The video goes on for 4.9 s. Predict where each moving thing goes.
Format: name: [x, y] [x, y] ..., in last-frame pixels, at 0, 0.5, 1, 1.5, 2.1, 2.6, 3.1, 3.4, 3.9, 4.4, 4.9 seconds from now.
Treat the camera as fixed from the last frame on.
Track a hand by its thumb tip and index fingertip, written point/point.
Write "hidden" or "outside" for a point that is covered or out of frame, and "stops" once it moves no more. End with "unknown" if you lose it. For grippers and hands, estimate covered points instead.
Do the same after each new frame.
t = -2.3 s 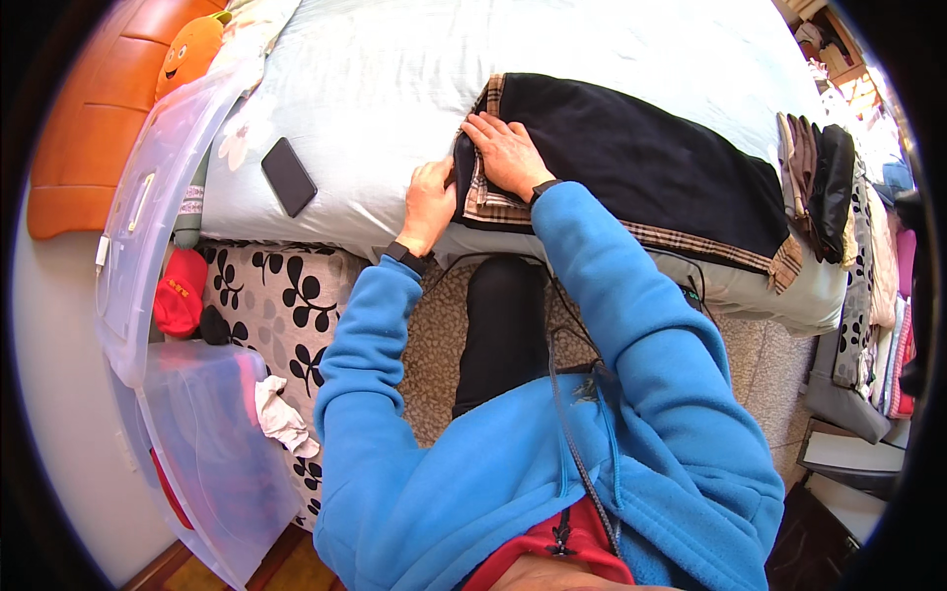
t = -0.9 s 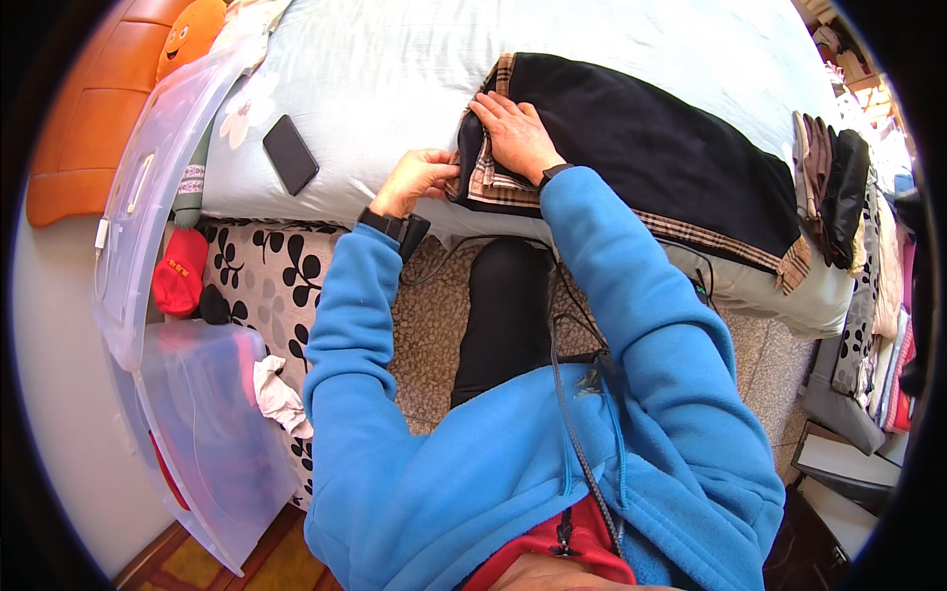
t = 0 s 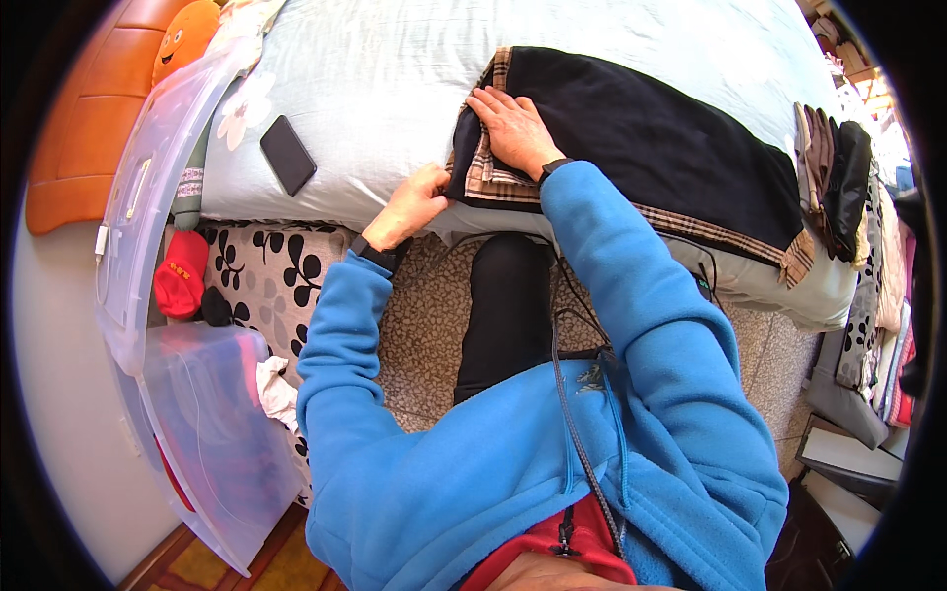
black pants with plaid trim: [639, 145] [638, 146] [639, 146] [639, 145] [639, 147] [638, 146] [639, 148] [638, 148] [648, 149] [667, 159] [657, 155]
left hand: [449, 199]/[450, 187] [440, 173]/[445, 182] [443, 185]/[441, 182] [437, 139]/[447, 155] [455, 136]/[454, 145] [460, 130]/[461, 140] [452, 132]/[451, 135] [456, 152]/[454, 153] [449, 194]/[439, 199] [439, 180]/[432, 183] [410, 133]/[407, 121]
right hand: [493, 121]/[472, 97] [493, 121]/[472, 97] [492, 122]/[471, 98] [492, 122]/[471, 98] [491, 123]/[471, 98] [489, 121]/[470, 98] [490, 122]/[471, 99] [493, 124]/[470, 98] [489, 125]/[469, 100] [525, 130]/[508, 102] [789, 224]/[786, 204]

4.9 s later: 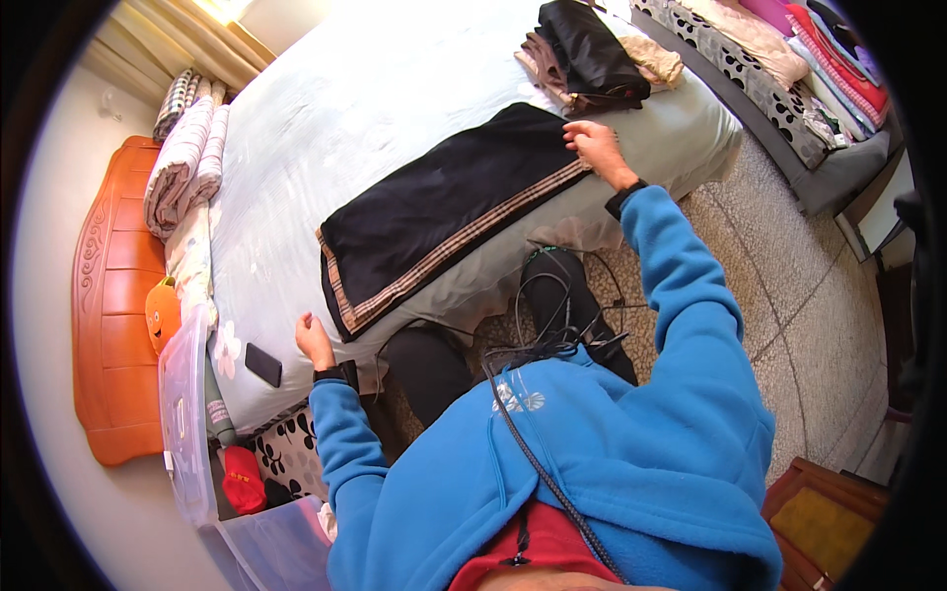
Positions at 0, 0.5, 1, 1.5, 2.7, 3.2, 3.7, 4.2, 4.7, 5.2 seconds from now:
black pants with plaid trim: [444, 207] [446, 194] [449, 202] [401, 223] [421, 216] [412, 221] [410, 232] [422, 226] [416, 227] [419, 217]
left hand: [315, 313]/[312, 308] [509, 173]/[495, 161] [513, 172]/[493, 166] [424, 165]/[450, 170] [408, 232]/[406, 218] [473, 212]/[452, 192] [464, 211]/[448, 191] [340, 275]/[317, 289] [336, 277]/[342, 280] [337, 270]/[333, 249]
right hand: [575, 136]/[561, 126] [585, 143]/[599, 118] [586, 138]/[579, 133] [457, 206]/[456, 199] [459, 202]/[453, 174] stops

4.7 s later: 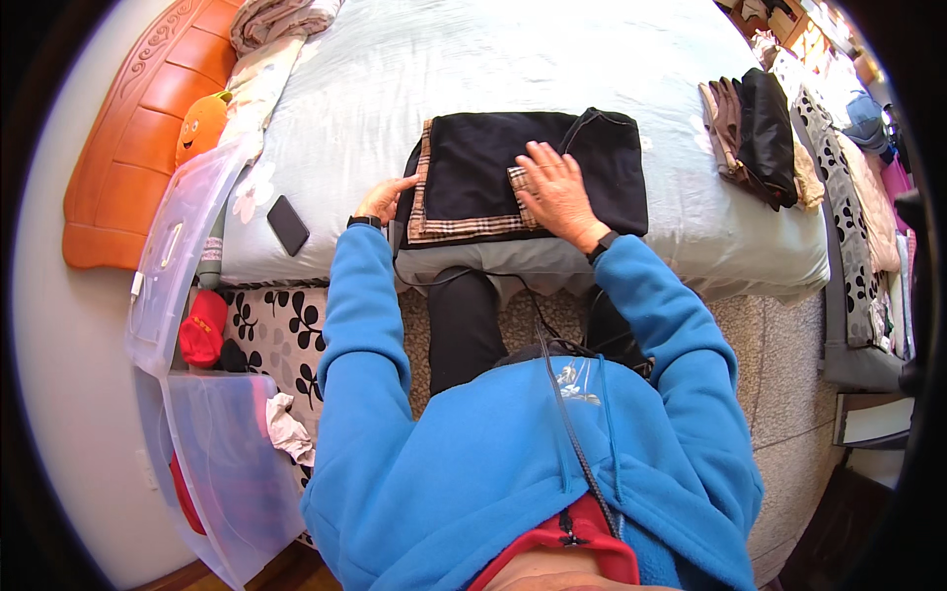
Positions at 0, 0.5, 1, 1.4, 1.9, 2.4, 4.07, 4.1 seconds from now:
black pants with plaid trim: [511, 170] [528, 164] [572, 168] [576, 171] [566, 172] [563, 175] stops
left hand: [416, 176]/[418, 181] [430, 172]/[434, 148] [558, 186]/[565, 160] [568, 171]/[570, 164] [550, 179]/[554, 155] [552, 184]/[557, 154] [520, 183]/[523, 179] [520, 183]/[523, 179]
right hand: [524, 192]/[524, 159] [499, 209]/[496, 180] [524, 185]/[509, 176] [491, 221]/[489, 192] [500, 214]/[496, 186] [531, 249]/[523, 247] [533, 180]/[536, 179] [532, 179]/[536, 177]

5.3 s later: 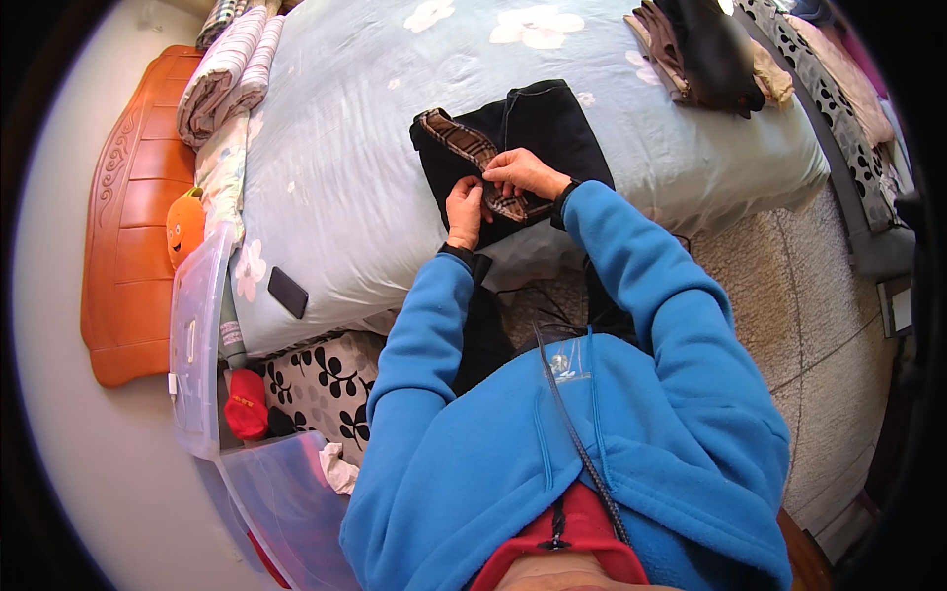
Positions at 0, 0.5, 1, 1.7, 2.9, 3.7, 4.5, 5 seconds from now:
left hand: [479, 180]/[484, 176] [473, 155]/[476, 150] [477, 139]/[480, 139] [481, 140]/[488, 132] [490, 162]/[495, 147] [489, 141]/[471, 115] [449, 129]/[467, 129] [442, 109]/[446, 110]
right hand: [484, 173]/[485, 176] [491, 166]/[492, 169] [485, 180]/[490, 185] [511, 199]/[525, 199] [502, 215]/[499, 179] [499, 217]/[496, 183] stops

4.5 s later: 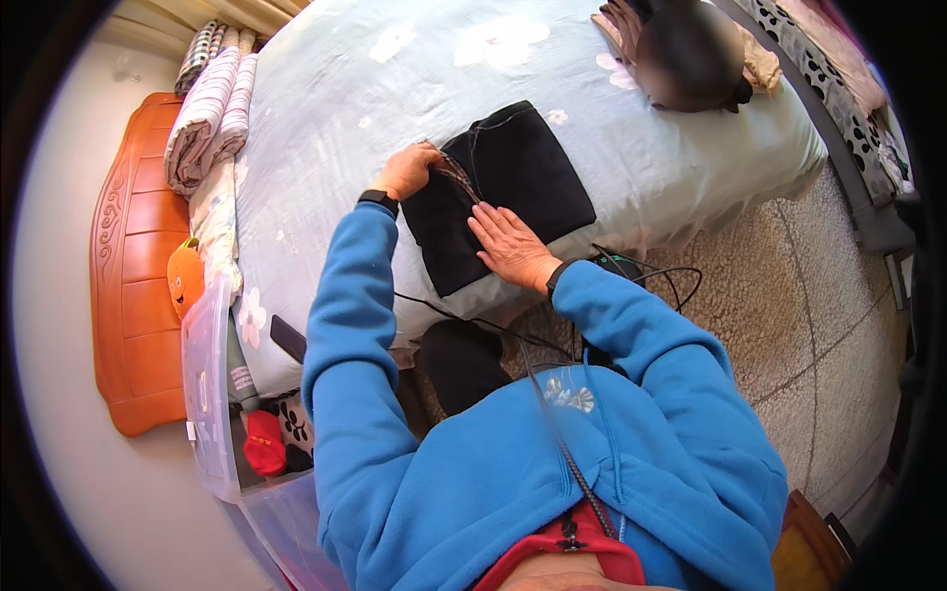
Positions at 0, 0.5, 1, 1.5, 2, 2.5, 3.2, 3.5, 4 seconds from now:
left hand: [422, 165]/[441, 162] [413, 144]/[418, 145] [441, 160]/[452, 152] [455, 171]/[461, 165] [459, 170]/[462, 169] [463, 189]/[465, 180] [472, 172]/[465, 174] [474, 172]/[466, 174] [478, 174]/[477, 171]
right hand: [480, 252]/[472, 218] [479, 253]/[471, 220] [478, 252]/[471, 219] [479, 253]/[471, 220] [479, 255]/[470, 225] [493, 201]/[484, 199] [472, 194]/[481, 194] [482, 198]/[485, 198] [487, 207]/[493, 211]

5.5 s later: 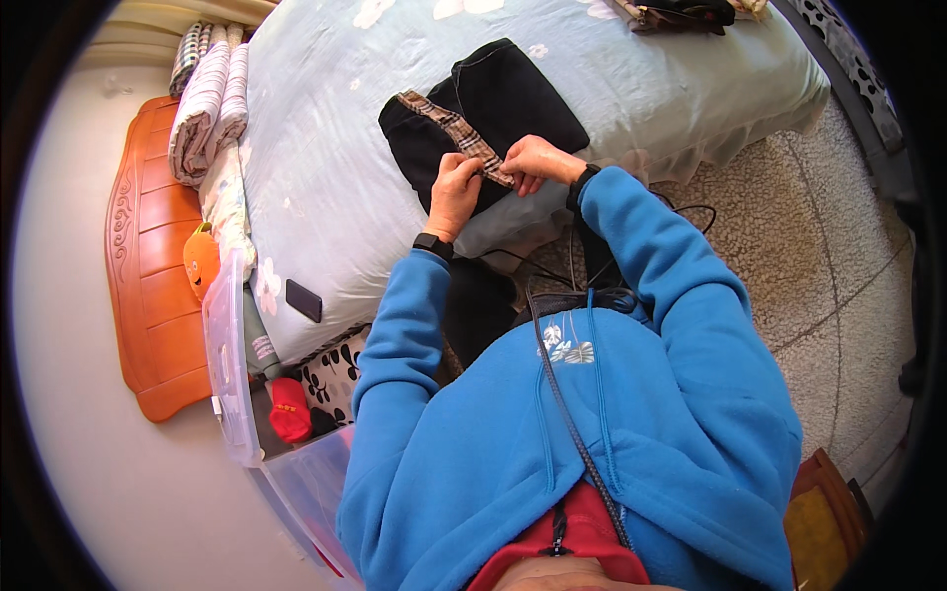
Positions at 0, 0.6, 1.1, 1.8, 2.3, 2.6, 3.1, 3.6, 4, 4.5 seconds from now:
left hand: [479, 174]/[481, 160] [491, 156]/[477, 164] [463, 163]/[456, 146] [467, 154]/[478, 144] [475, 142]/[451, 116] [478, 141]/[449, 111] [486, 143]/[456, 102] [487, 141]/[455, 102] [485, 139]/[456, 102] [440, 136]/[451, 128]
right hand: [500, 168]/[508, 177] [503, 177]/[519, 189] [504, 180]/[512, 188] [506, 180]/[512, 189] [507, 179]/[514, 189] [506, 180]/[513, 190] [507, 179]/[513, 190] [497, 184]/[491, 161] [498, 177]/[491, 157] [483, 157]/[487, 153]

